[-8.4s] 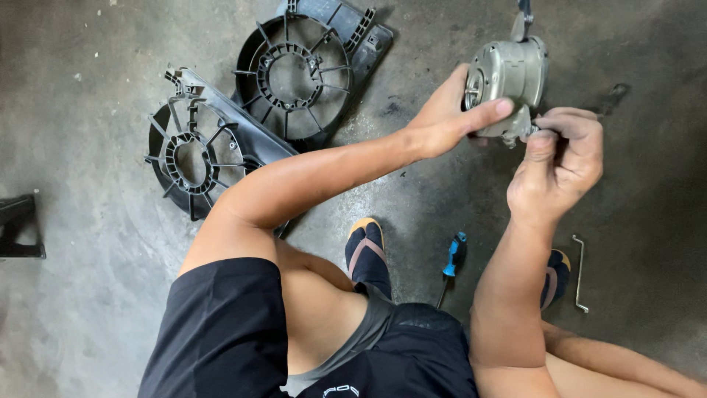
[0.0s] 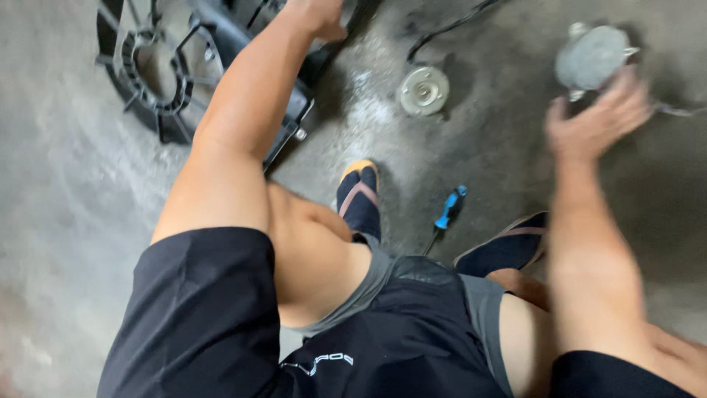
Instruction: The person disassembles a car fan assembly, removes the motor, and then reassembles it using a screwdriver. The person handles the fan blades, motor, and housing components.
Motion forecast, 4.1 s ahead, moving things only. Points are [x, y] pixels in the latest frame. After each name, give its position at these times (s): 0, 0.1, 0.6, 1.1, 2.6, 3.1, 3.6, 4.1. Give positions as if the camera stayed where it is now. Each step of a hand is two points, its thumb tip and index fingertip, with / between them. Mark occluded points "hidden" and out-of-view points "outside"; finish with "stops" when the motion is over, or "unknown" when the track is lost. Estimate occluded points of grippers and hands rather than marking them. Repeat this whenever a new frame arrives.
small round motor with black cable: [424, 91] [424, 91] [424, 91] [426, 81] [427, 76] [427, 75] [425, 81] [459, 60]
left hand: [347, 34]/[337, 15] [344, 29]/[335, 13] [461, 80]/[465, 69] [439, 94]/[444, 51] [442, 84]/[453, 49] [438, 81]/[449, 51] [440, 84]/[450, 52] [456, 96]/[469, 8]
right hand: [564, 101]/[643, 58] [519, 107]/[578, 70] [536, 76]/[587, 44] [491, 114]/[546, 111] [473, 122]/[547, 111] [464, 127]/[545, 111] stops

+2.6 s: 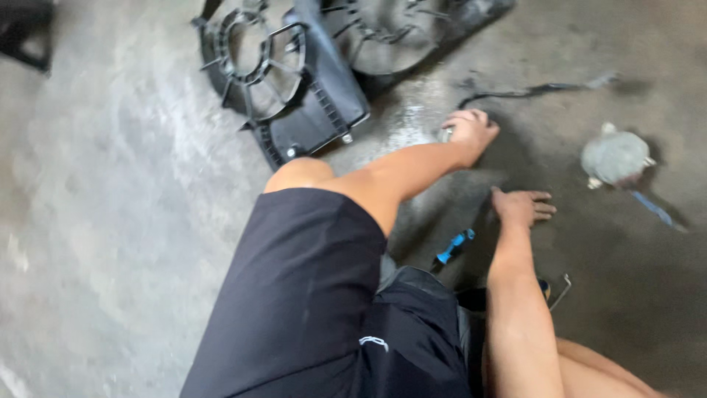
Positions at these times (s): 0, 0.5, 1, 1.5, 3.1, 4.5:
small round motor with black cable: [464, 132] [464, 130] [460, 135] [495, 127] [477, 125] [477, 125]
black plastic fan shroud with wide panel: [282, 69] [282, 69] [282, 69] [282, 69] [287, 70] outside
left hand: [474, 142]/[492, 116] [471, 139]/[488, 116] [472, 141]/[488, 118] [483, 156]/[516, 88] [298, 35]/[289, 34] [364, 51]/[379, 6]
right hand: [491, 183]/[558, 195] [481, 184]/[556, 194] [481, 187]/[555, 198] [481, 183]/[556, 197] [479, 184]/[554, 195] [453, 161]/[491, 115]

